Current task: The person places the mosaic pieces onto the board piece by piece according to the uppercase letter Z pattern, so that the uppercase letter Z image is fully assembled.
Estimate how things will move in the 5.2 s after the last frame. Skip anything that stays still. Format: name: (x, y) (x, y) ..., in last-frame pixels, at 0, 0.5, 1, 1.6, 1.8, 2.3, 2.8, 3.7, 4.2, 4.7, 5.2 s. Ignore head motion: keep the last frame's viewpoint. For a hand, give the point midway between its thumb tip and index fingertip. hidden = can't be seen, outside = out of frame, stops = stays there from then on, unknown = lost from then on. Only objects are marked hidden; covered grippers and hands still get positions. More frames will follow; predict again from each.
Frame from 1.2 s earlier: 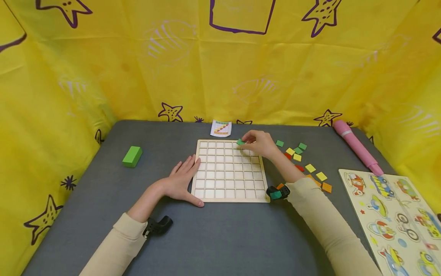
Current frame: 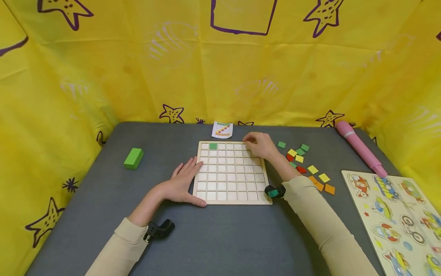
green square tile: (282, 144) (281, 144) (265, 140) (222, 145) stops
green square tile: (300, 152) (300, 152) (300, 152) (300, 152) (300, 152) (300, 152) (300, 151) (268, 144) (233, 146) stops
right hand: (243, 142) (280, 144) (265, 141) (222, 148) (219, 148) (248, 144) (298, 151) (268, 144) (232, 147) (227, 147) (227, 147)

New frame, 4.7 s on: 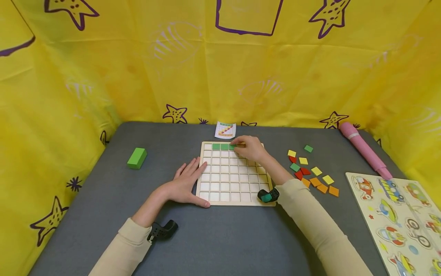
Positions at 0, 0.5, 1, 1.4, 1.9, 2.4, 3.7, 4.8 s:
green square tile: (295, 167) (295, 167) (295, 167) (295, 166) (285, 164) (254, 153) (241, 147) (241, 147)
green square tile: (308, 149) (308, 149) (308, 149) (308, 149) (308, 149) (308, 149) hidden (294, 145)
right hand: (230, 148) (231, 148) (262, 150) (294, 169) (284, 166) (254, 155) (282, 142) (294, 144)

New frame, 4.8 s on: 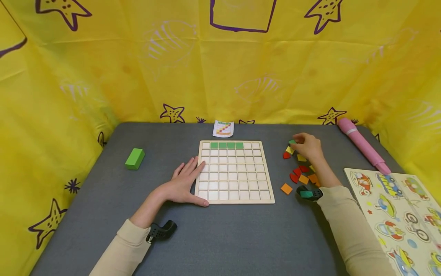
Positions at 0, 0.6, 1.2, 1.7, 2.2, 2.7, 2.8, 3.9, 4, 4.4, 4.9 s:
green square tile: (292, 142) (253, 145) (247, 145) stops
red quarter-circle tile: (287, 156) (287, 156) (287, 156) (286, 155) (286, 155) hidden hidden (276, 157) (276, 157) (271, 155) (250, 151)
right hand: (292, 141) (250, 144) (245, 144) (271, 149) (282, 155) (278, 155) (278, 157) (275, 159) (274, 159) (267, 157) (248, 153)

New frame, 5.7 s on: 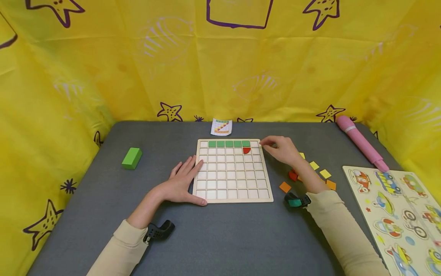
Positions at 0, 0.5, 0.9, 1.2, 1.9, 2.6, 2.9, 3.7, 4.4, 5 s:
yellow square tile: (288, 148) (287, 148) (278, 147) (256, 148) (238, 151) stops
red quarter-circle tile: (296, 170) (296, 170) (296, 170) (296, 170) (296, 170) (296, 170) (296, 170) (286, 163) (279, 163) (246, 157)
right hand: (261, 146) (287, 149) (278, 149) (256, 150) (237, 153) (287, 161) (293, 170) (285, 166) (277, 164) (243, 160)

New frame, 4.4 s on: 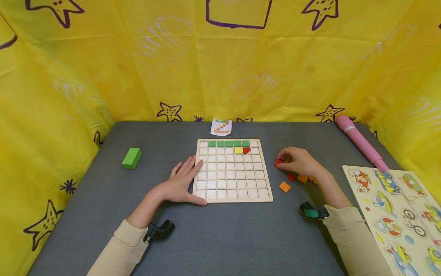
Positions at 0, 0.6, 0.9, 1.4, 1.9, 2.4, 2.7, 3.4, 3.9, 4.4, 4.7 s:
red quarter-circle tile: (278, 163) (245, 157) (238, 157) stops
yellow square tile: (300, 155) (300, 155) (300, 155) (300, 155) (292, 154) (285, 153) (280, 154) (264, 154) (240, 156) (229, 158) (229, 158)
right hand: (277, 164) (243, 160) (236, 159) (242, 156) (288, 154) (283, 153) (279, 153) (262, 154) (239, 159) (228, 160) (229, 160)

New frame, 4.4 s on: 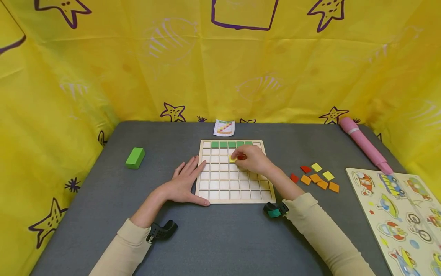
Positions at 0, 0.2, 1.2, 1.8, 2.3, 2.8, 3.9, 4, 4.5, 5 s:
red quarter-circle tile: (294, 179) (294, 179) (294, 179) (290, 173) (288, 171) (284, 172) (243, 165) (239, 165) (233, 166) (233, 166)
right hand: (232, 161) (232, 160) (287, 167) (288, 175) (289, 170) (283, 174) (241, 169) (237, 168) (233, 165) (267, 162)

